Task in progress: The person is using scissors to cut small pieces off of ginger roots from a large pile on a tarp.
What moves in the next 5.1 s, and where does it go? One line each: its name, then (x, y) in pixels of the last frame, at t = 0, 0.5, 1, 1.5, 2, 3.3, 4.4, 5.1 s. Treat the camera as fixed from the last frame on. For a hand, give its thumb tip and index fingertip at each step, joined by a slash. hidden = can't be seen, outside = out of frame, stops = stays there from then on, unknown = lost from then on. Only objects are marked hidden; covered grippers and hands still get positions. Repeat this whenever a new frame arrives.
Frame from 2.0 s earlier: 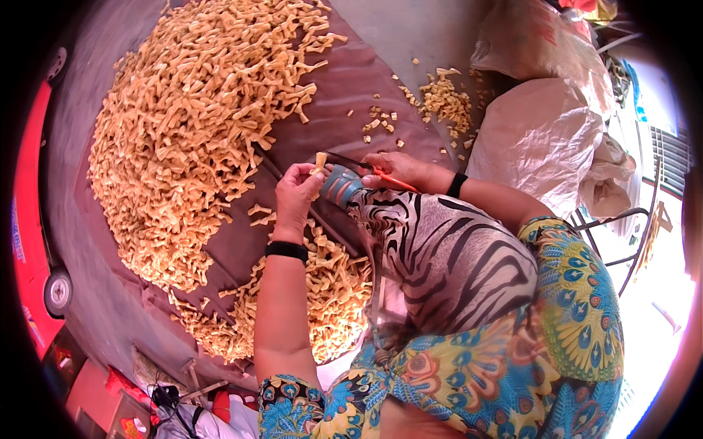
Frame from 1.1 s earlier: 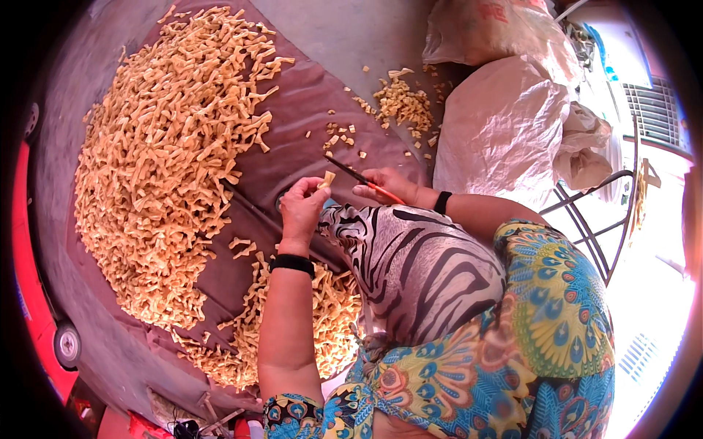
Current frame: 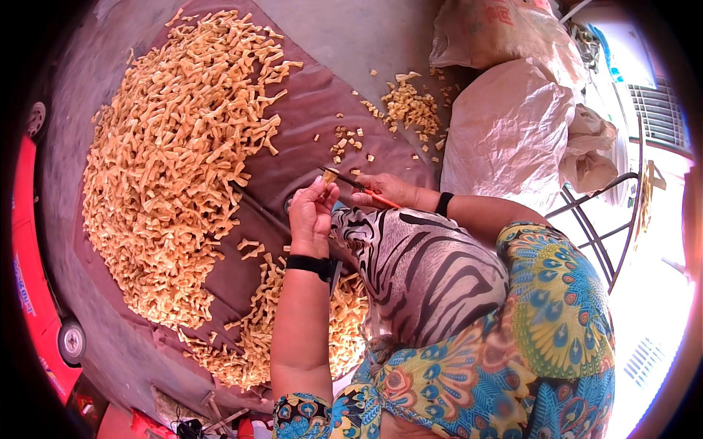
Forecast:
orange-handled scissors: (365, 190) (367, 176) (385, 163) (378, 167) (365, 175) (296, 189) (292, 177) (306, 173)
short pale ginger piece: (330, 177) (304, 234) hidden hidden hidden hidden hidden hidden
left hand: (318, 180)/(319, 179) (312, 231)/(307, 235) (258, 244)/(250, 233) (313, 290)/(305, 283) (319, 310)/(311, 303) (242, 252)/(235, 239) (247, 285)/(241, 277) (246, 265)/(244, 264)
right hand: (353, 199)/(363, 196) (355, 182)/(361, 184) (378, 156)/(381, 162) (364, 166)/(367, 170) (363, 181)/(364, 184) (278, 185)/(277, 187) (280, 189)/(284, 182) (294, 184)/(295, 179)

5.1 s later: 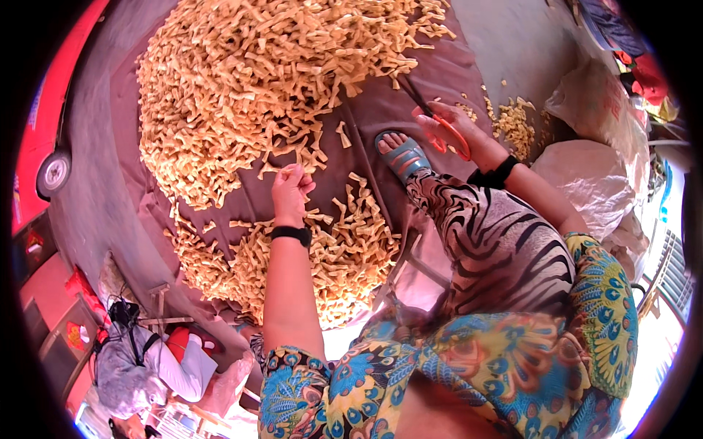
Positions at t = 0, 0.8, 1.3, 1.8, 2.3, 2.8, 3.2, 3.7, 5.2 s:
orange-handled scissors: (434, 116) (464, 165) (480, 174) (472, 173) (455, 162) (460, 153) (456, 152) (456, 151) (450, 163)
long pale ginger piece: hidden (440, 145) (454, 151) (410, 150) (330, 241) hidden hidden hidden hidden
left hand: (301, 170)/(299, 168) (426, 146)/(429, 142) (441, 148)/(445, 146) (393, 153)/(399, 149) (320, 231)/(325, 229) (303, 187)/(295, 189) (303, 192)/(307, 188) (302, 175)/(302, 166) (335, 169)/(334, 167)
right hand: (421, 118)/(416, 117) (455, 171)/(448, 164) (469, 177)/(469, 180) (460, 176)/(457, 171) (444, 167)/(444, 165) (450, 158)/(452, 158) (445, 156)/(448, 156) (444, 154)/(446, 154) (434, 166)/(435, 157)

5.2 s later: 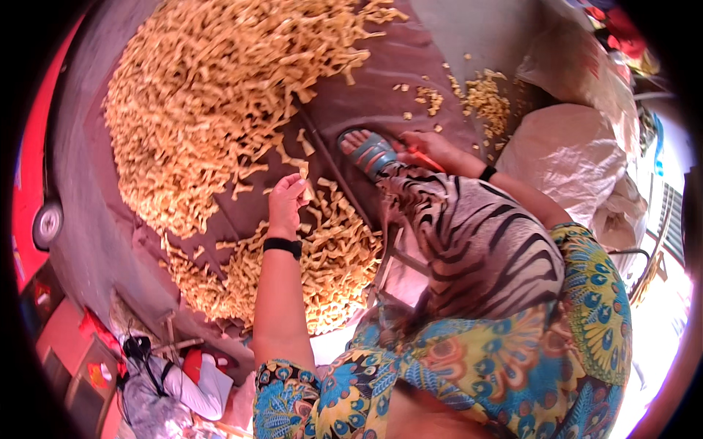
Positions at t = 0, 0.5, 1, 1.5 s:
orange-handled scissors: (415, 153) (424, 154) (443, 153) (440, 147)
pale ginger piece: (305, 183) (388, 139) (379, 160) hidden
left hand: (300, 181)/(300, 179) (384, 137)/(384, 139) (377, 161)/(377, 163) (282, 168)/(282, 155)
right hand: (398, 159)/(400, 149) (413, 165)/(411, 153) (430, 155)/(434, 158) (427, 149)/(432, 151)

